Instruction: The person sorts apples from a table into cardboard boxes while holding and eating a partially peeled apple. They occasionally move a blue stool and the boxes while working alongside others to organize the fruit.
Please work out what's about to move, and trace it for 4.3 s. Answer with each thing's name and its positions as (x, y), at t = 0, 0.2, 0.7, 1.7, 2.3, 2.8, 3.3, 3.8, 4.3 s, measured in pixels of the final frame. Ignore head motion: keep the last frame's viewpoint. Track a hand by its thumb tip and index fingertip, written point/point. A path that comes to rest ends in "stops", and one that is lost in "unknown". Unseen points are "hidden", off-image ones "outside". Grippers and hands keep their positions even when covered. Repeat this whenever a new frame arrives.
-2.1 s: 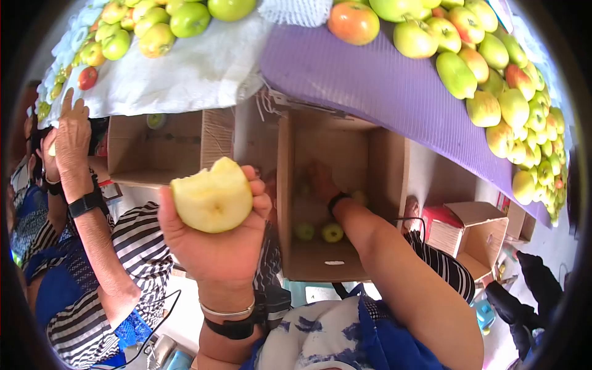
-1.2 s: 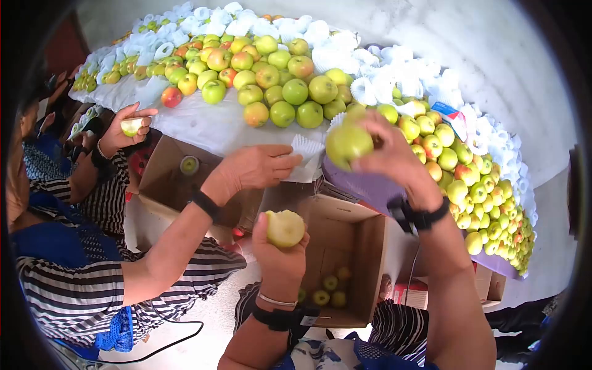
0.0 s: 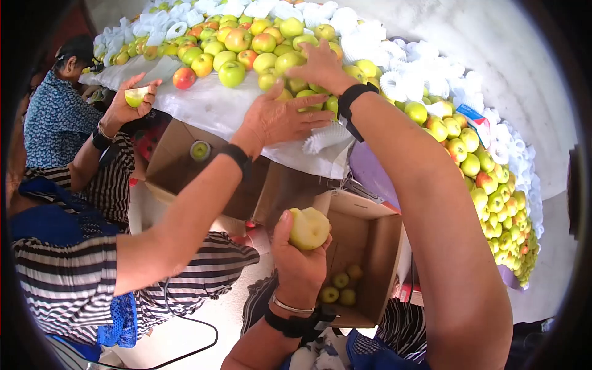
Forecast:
partly eaten apple: (308, 228) (303, 222) (429, 350) outside outside hidden hidden hidden hidden
left hand: (281, 215)/(296, 212) (268, 211)/(297, 201) outside/(446, 313) outside unknown
right hand: (289, 72)/(304, 46) (313, 46)/(330, 29) (447, 366)/(474, 340) outside unknown

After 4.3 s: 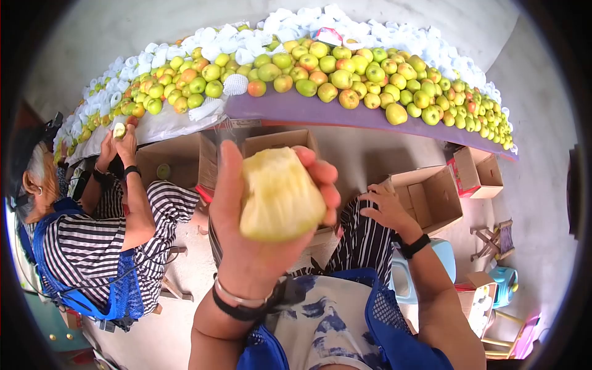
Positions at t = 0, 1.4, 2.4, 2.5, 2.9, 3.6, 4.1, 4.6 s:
partly eaten apple: (279, 194) (249, 212) (248, 213) (245, 214) (247, 213) (246, 210) (244, 161) (221, 143)
light blue plastic stool: (428, 266) (434, 270) (443, 257) stops
empty cardboard box with red print: (426, 198) (426, 198) (426, 204) (421, 203) (421, 196) (422, 177) (422, 170) (422, 170)
left hand: (222, 146)/(308, 153) (236, 193)/(262, 198) (228, 196)/(259, 199) (226, 197)/(256, 199) (229, 196)/(258, 199) (227, 192)/(255, 196) (229, 144)/(256, 147) (205, 130)/(226, 129)
right hand: (364, 213)/(364, 200) (398, 280)/(399, 275) (422, 232)/(414, 241) (400, 231)/(405, 231) (400, 236)/(406, 238) (412, 202)/(413, 201) (402, 168)/(398, 166) (315, 183)/(327, 167)

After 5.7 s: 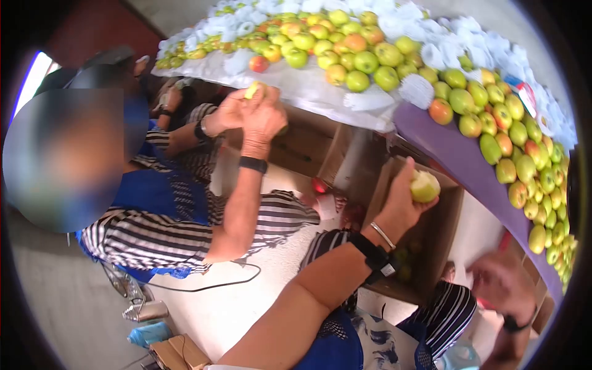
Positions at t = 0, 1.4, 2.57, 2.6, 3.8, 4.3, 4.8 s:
partly eaten apple: (425, 187) (414, 180) (412, 180) (412, 179) (424, 188) (464, 214) (456, 226)
left hand: (407, 158)/(422, 172) (395, 157)/(417, 165) (393, 157)/(417, 165) (393, 157)/(417, 166) (393, 157)/(438, 165) (427, 205)/(465, 173) (430, 181)/(474, 207)
right hand: (471, 297)/(472, 271) (418, 352)/outside (414, 366)/outside (419, 369)/outside (507, 330)/(501, 339) (463, 236)/(475, 194) (461, 253)/(486, 205)

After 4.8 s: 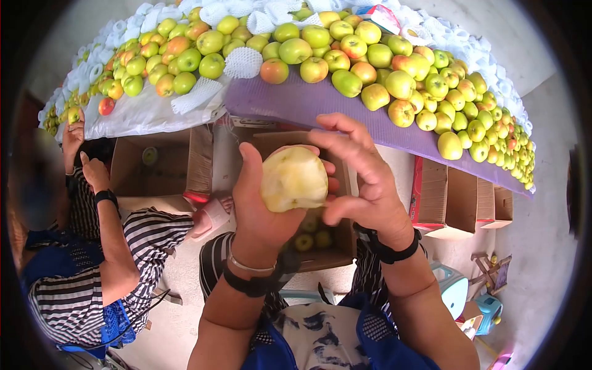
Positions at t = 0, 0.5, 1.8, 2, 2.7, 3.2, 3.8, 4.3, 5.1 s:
partly eaten apple: (294, 179) (318, 201) hidden hidden (327, 363) (340, 295) (229, 183) (237, 175) (240, 170)
left hand: (230, 148)/(312, 147) (247, 164)/(341, 166) outside outside outside/(373, 366) (255, 300)/(356, 265) (204, 175)/(226, 161) (203, 159)/(235, 153) unknown
right hand: (316, 207)/(319, 137) (351, 168)/(343, 162) (336, 185)/(334, 177) (337, 187)/(335, 177) (331, 196)/(312, 210) (340, 180)/(319, 197) (335, 197)/(333, 194) (314, 220)/(315, 209) (310, 212)/(311, 201)

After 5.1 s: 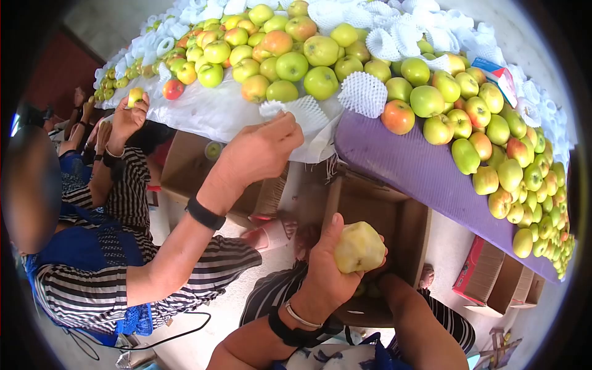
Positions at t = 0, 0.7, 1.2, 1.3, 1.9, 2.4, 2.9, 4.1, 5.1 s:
partly eaten apple: (344, 239) (348, 234) (247, 222) (251, 224) (267, 231) (263, 226) (253, 226) (254, 219) (288, 209)
pair of green apples: hidden hidden (361, 266) (346, 233) (190, 114) (194, 100) (191, 97) hidden hidden
right hand: (370, 259)/(375, 248) (372, 261)/(373, 250) (363, 298)/(363, 250) (347, 279)/(357, 209) (219, 126)/(199, 108) (215, 111)/(204, 91) (205, 112)/(204, 90) (215, 44)/(225, 54) (349, 288)/(347, 282)

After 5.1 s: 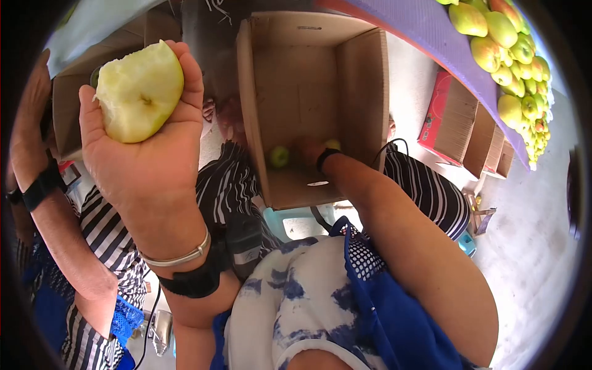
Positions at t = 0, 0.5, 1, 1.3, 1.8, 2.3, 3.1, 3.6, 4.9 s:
partly eaten apple: (140, 92) (149, 91) (107, 119) (93, 130) (98, 129) (105, 122) (113, 125) (134, 103) (93, 135)
yellow-green apple: (299, 150) (294, 144) (225, 100) hidden hidden hidden hidden hidden hidden
left hand: (92, 96)/(125, 57) (93, 93)/(130, 55) (60, 136)/(83, 96) (56, 145)/(73, 112) (66, 138)/(86, 99) (74, 134)/(97, 95) (66, 140)/(90, 97) (92, 107)/(123, 67) (54, 150)/(76, 112)
right hand: (300, 156)/(295, 149) (298, 153)/(292, 144) (364, 63)/(220, 46) unknown

